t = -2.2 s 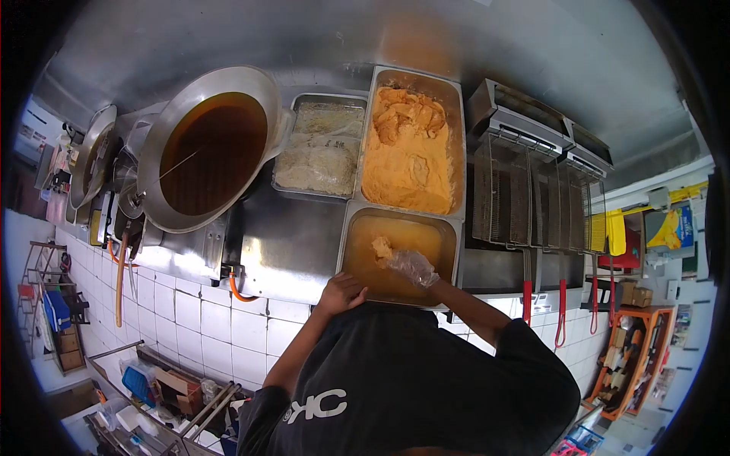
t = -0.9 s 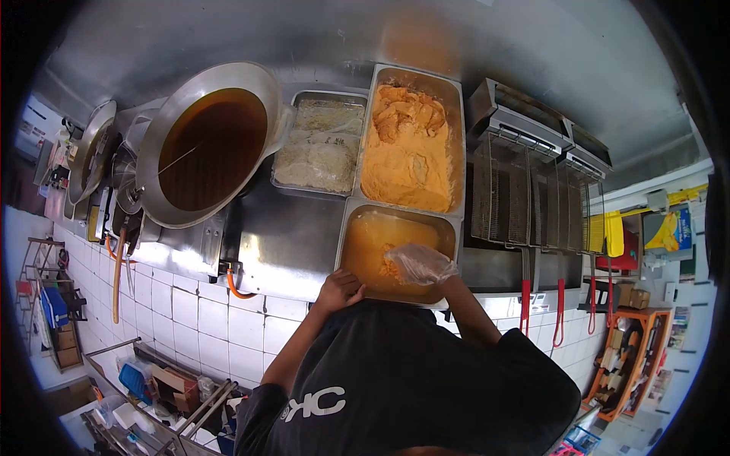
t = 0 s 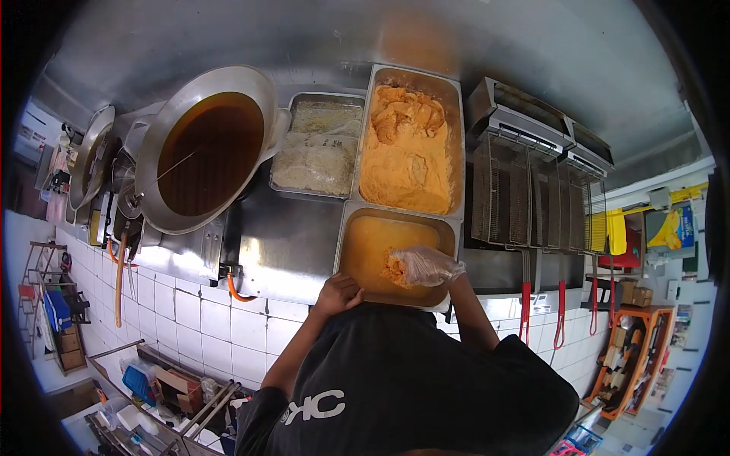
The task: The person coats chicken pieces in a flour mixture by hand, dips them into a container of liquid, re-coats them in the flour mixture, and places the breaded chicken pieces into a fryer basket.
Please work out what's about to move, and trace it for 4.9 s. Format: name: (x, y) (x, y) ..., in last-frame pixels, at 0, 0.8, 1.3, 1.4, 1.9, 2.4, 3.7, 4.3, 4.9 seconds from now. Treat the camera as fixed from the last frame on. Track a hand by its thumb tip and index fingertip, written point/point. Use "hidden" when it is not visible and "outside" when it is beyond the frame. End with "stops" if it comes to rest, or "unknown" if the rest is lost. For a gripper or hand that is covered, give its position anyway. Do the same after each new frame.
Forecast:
floured chicken piece: (395, 270) (393, 269) (404, 144) (402, 120) hidden hidden hidden hidden hidden
floured chicken piece: (417, 171) (417, 171) (417, 171) (417, 171) (417, 171) (429, 159) (402, 215) (392, 252) (387, 265)
right hand: (402, 271)/(397, 259) (403, 268)/(395, 253) (420, 156)/(408, 138) (413, 123)/(403, 108) (423, 161)/(417, 150) (421, 161)/(427, 158) (410, 216)/(409, 201) (389, 253)/(391, 250) (392, 265)/(394, 257)

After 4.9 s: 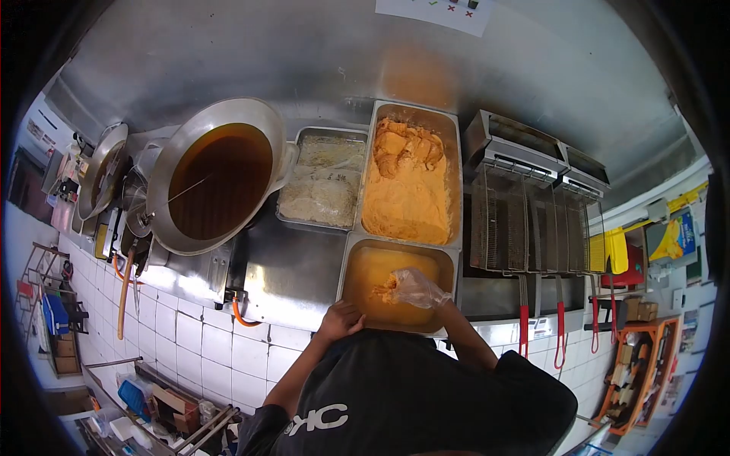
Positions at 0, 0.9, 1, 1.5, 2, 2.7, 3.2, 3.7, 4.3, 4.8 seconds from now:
floured chicken piece: (387, 291) (394, 298) (393, 298) (407, 209) hidden hidden hidden hidden hidden hidden
right hand: (392, 293)/(395, 285) (400, 300)/(398, 290) (398, 302)/(394, 291) (410, 205)/(409, 183) (422, 220)/(429, 213) (372, 223)/(373, 212) (384, 220)/(387, 214) (418, 149)/(416, 160) (425, 142)/(426, 139) (418, 222)/(428, 222)

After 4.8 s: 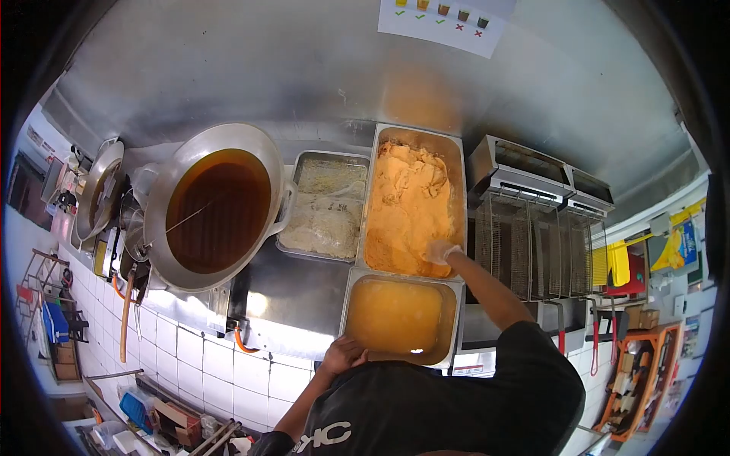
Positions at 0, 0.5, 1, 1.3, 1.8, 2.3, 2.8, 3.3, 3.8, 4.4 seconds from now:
right hand: (421, 253)/(431, 252) (393, 256)/(393, 251) (380, 221)/(372, 224) (386, 251)/(387, 251) (416, 213)/(407, 216) (443, 170)/(430, 166) (431, 162)/(432, 162) (408, 257)/(412, 252) (376, 253)/(378, 251) (415, 195)/(400, 195)

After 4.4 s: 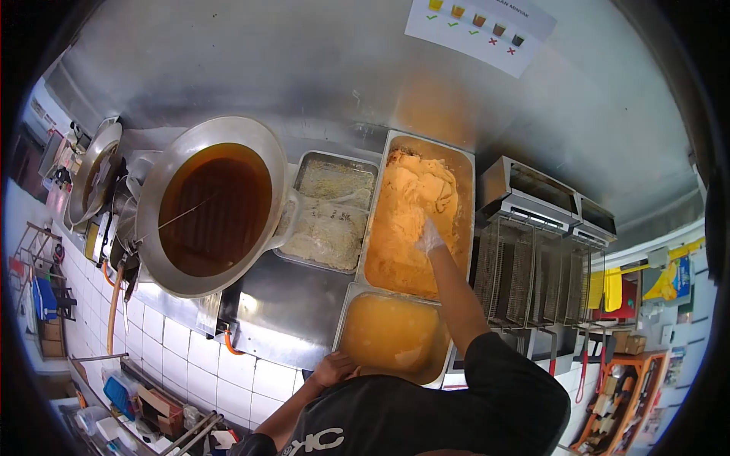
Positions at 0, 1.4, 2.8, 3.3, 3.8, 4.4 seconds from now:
right hand: (422, 210)/(407, 208) (403, 235)/(403, 226) (415, 208)/(401, 203) (457, 184)/(444, 176) (417, 163)/(418, 158) (428, 259)/(436, 258)

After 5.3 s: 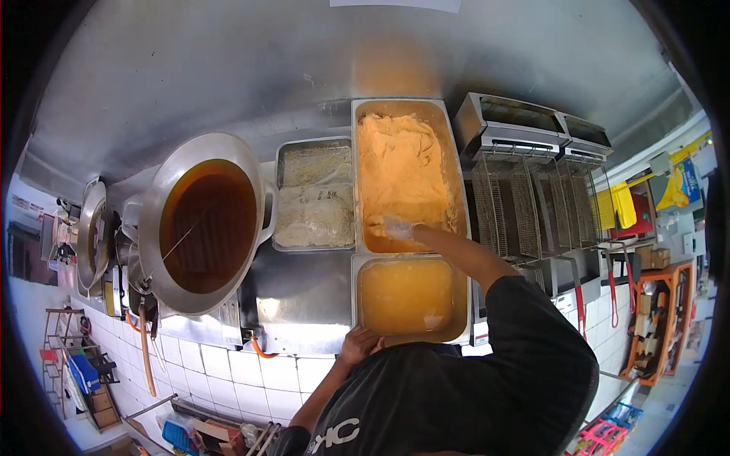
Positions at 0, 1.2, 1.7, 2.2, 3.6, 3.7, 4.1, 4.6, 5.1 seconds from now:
pile of coated chicken pieces: hidden hidden hidden (400, 196) (404, 224) (404, 224) (404, 227) (408, 221) (398, 210)
right hand: (374, 226)/(369, 222) (414, 126)/(408, 122) (366, 151)/(368, 148) (391, 228)/(388, 222) (411, 147)/(417, 147) (410, 163)/(417, 163) (412, 219)/(420, 216) (418, 199)/(421, 191) (444, 216)/(430, 215)

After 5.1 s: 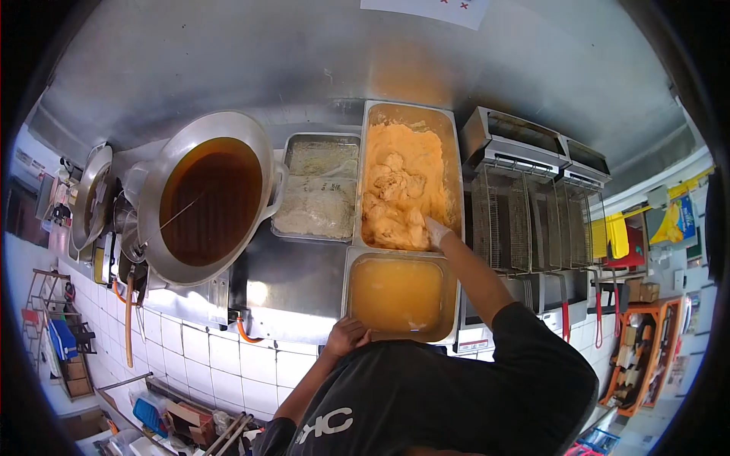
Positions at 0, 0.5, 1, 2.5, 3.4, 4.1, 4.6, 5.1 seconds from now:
pile of coated chicken pieces: (397, 212) (399, 214) (397, 199) (397, 180) (399, 152) (409, 214) (405, 221) (407, 220)
right hand: (441, 222)/(427, 220) (421, 222)/(415, 214) (422, 176)/(405, 177) (372, 216)/(363, 221) (384, 153)/(387, 154) (407, 185)/(409, 188) (419, 213)/(423, 211) (424, 187)/(419, 188)

